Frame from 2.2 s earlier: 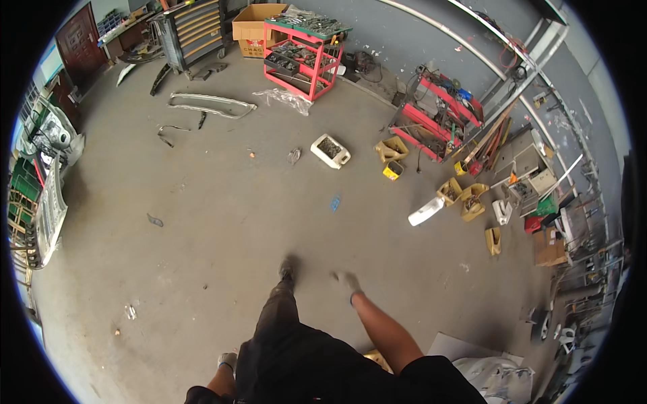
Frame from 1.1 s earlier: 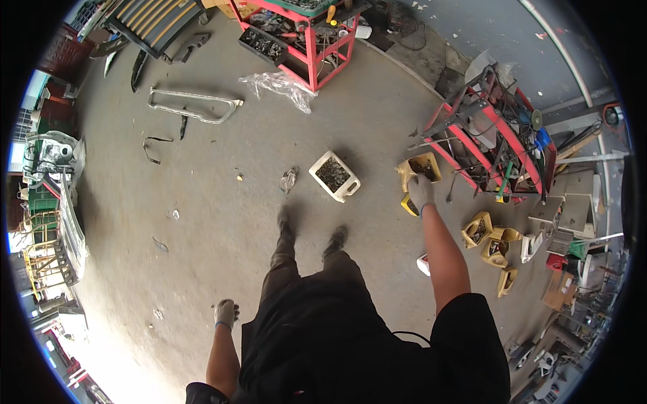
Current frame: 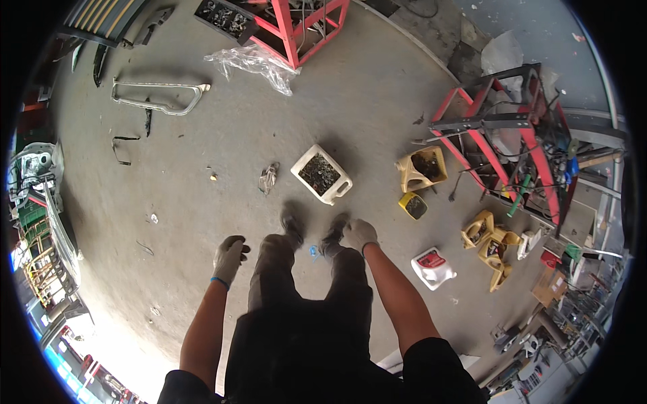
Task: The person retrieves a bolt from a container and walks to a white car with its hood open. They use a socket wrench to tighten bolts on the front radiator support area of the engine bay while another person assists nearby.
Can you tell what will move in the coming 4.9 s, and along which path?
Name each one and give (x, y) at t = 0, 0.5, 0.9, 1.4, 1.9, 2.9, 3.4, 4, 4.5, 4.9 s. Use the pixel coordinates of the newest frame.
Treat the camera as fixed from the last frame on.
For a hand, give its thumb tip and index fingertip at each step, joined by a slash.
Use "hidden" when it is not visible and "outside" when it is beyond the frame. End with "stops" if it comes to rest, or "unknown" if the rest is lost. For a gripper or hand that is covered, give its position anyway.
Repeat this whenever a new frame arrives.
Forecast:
left hand: (238, 239)/(243, 236) (282, 151)/(285, 149) (293, 144)/(292, 140) (298, 140)/(297, 136) (300, 141)/(299, 136) (298, 140)/(298, 135) (298, 141)/(298, 137) (310, 148)/(311, 139) (309, 144)/(307, 136) (303, 139)/(302, 132)
right hand: (347, 226)/(351, 225) (320, 180)/(321, 179) (325, 166)/(326, 163) (319, 180)/(314, 175) (315, 166)/(314, 155) (320, 161)/(321, 160) (313, 159)/(317, 160) (321, 143)/(323, 146) (318, 152)/(319, 152) (333, 158)/(334, 158)

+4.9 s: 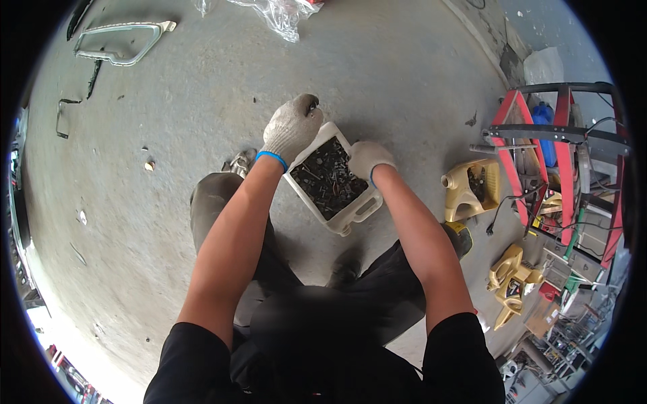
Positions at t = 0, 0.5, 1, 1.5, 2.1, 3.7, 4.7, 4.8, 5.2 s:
small metal bolt: (311, 107) (341, 130) (419, 200) hidden hidden hidden hidden hidden hidden
small metal washer: hidden (342, 134) (451, 209) hidden hidden hidden hidden hidden hidden
left hand: (314, 113)/(310, 103) (318, 116)/(325, 111) (424, 225)/(439, 201) unknown
right hand: (354, 162)/(352, 163) (346, 140)/(347, 143) (465, 211)/(447, 212) unknown

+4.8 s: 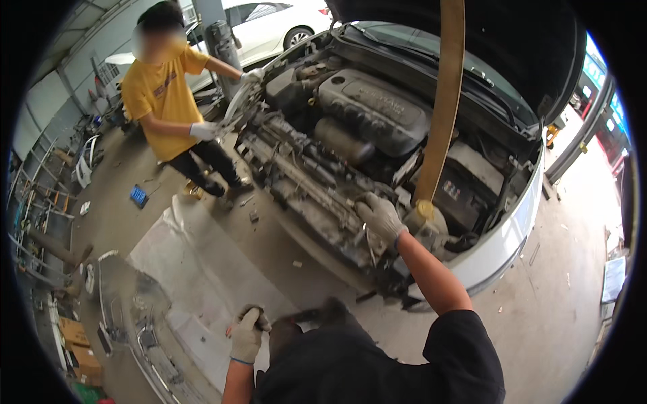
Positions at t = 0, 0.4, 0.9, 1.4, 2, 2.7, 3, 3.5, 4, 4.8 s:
left hand: (255, 309)/(261, 309) (255, 213)/(260, 214) (278, 155)/(280, 157) (277, 167)/(280, 169) (288, 147)/(292, 149) (307, 160)/(310, 164) (313, 166)/(316, 170) (309, 173)/(313, 177) stops
right hand: (359, 205)/(359, 202) (355, 174)/(357, 175) (353, 185)/(352, 188) (344, 180)/(343, 184) stops

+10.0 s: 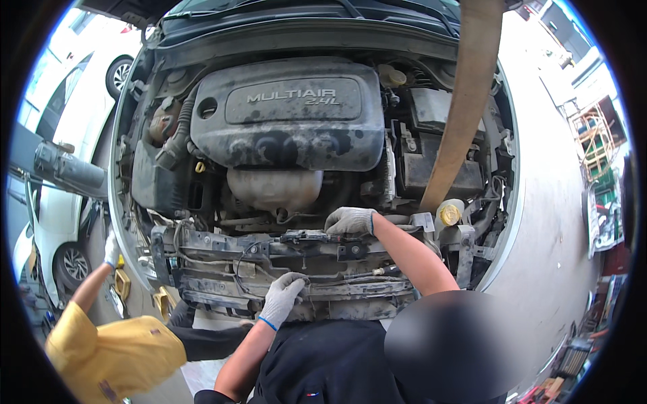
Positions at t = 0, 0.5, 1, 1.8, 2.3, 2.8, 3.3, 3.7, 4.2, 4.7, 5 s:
ratchet socket wrench with extension: (378, 272) (378, 272) (378, 272) (366, 282) (333, 265) (342, 229) (335, 193) (326, 198) (335, 200) (329, 199) (333, 195)
L-shaped chrome wrench: (414, 288) (411, 277) (408, 267) (411, 266) (414, 265) (413, 281) stops
left hand: (302, 281)/(307, 280) (300, 285)/(307, 283) (309, 267)/(316, 274) (354, 291)/(344, 288) (326, 277)/(316, 276) (345, 258)/(336, 258) (312, 258)/(314, 256) (314, 266)/(317, 264) (315, 267)/(319, 265) (315, 277)/(318, 274) (309, 279)/(313, 275)
right hand: (331, 235)/(328, 235) (327, 229)/(325, 230) (410, 267)/(419, 266) (395, 281)/(403, 269) (413, 270)/(417, 260) (339, 225)/(349, 206) (331, 180)/(341, 166) (324, 184)/(331, 175) (332, 182)/(340, 174) (321, 184)/(320, 174) (326, 178)/(328, 170)

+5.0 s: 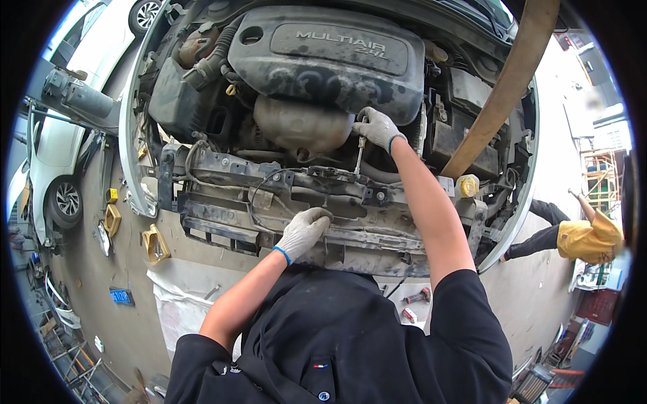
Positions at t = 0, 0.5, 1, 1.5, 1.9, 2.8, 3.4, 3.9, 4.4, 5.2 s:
ratchet socket wrench with extension: (362, 143) (363, 143) (366, 146) (356, 144) (350, 147) (354, 147) (350, 143) (347, 138) (341, 148) (331, 148)
left hand: (326, 220)/(329, 218) (326, 221)/(327, 219) (346, 198)/(344, 188) (351, 189)/(349, 190) (343, 187)/(344, 191) (341, 183)/(340, 190) (344, 182)/(344, 186) (345, 181)/(343, 184) (341, 183)/(342, 184) (334, 189)/(335, 185)
right hand: (358, 125)/(360, 118) (361, 121)/(362, 115) (366, 123)/(366, 118) (360, 127)/(362, 122) (353, 132)/(360, 124) (355, 127)/(355, 128) (354, 124)/(355, 123) (342, 145)/(340, 147) (338, 161)/(338, 166) (331, 160)/(330, 165)

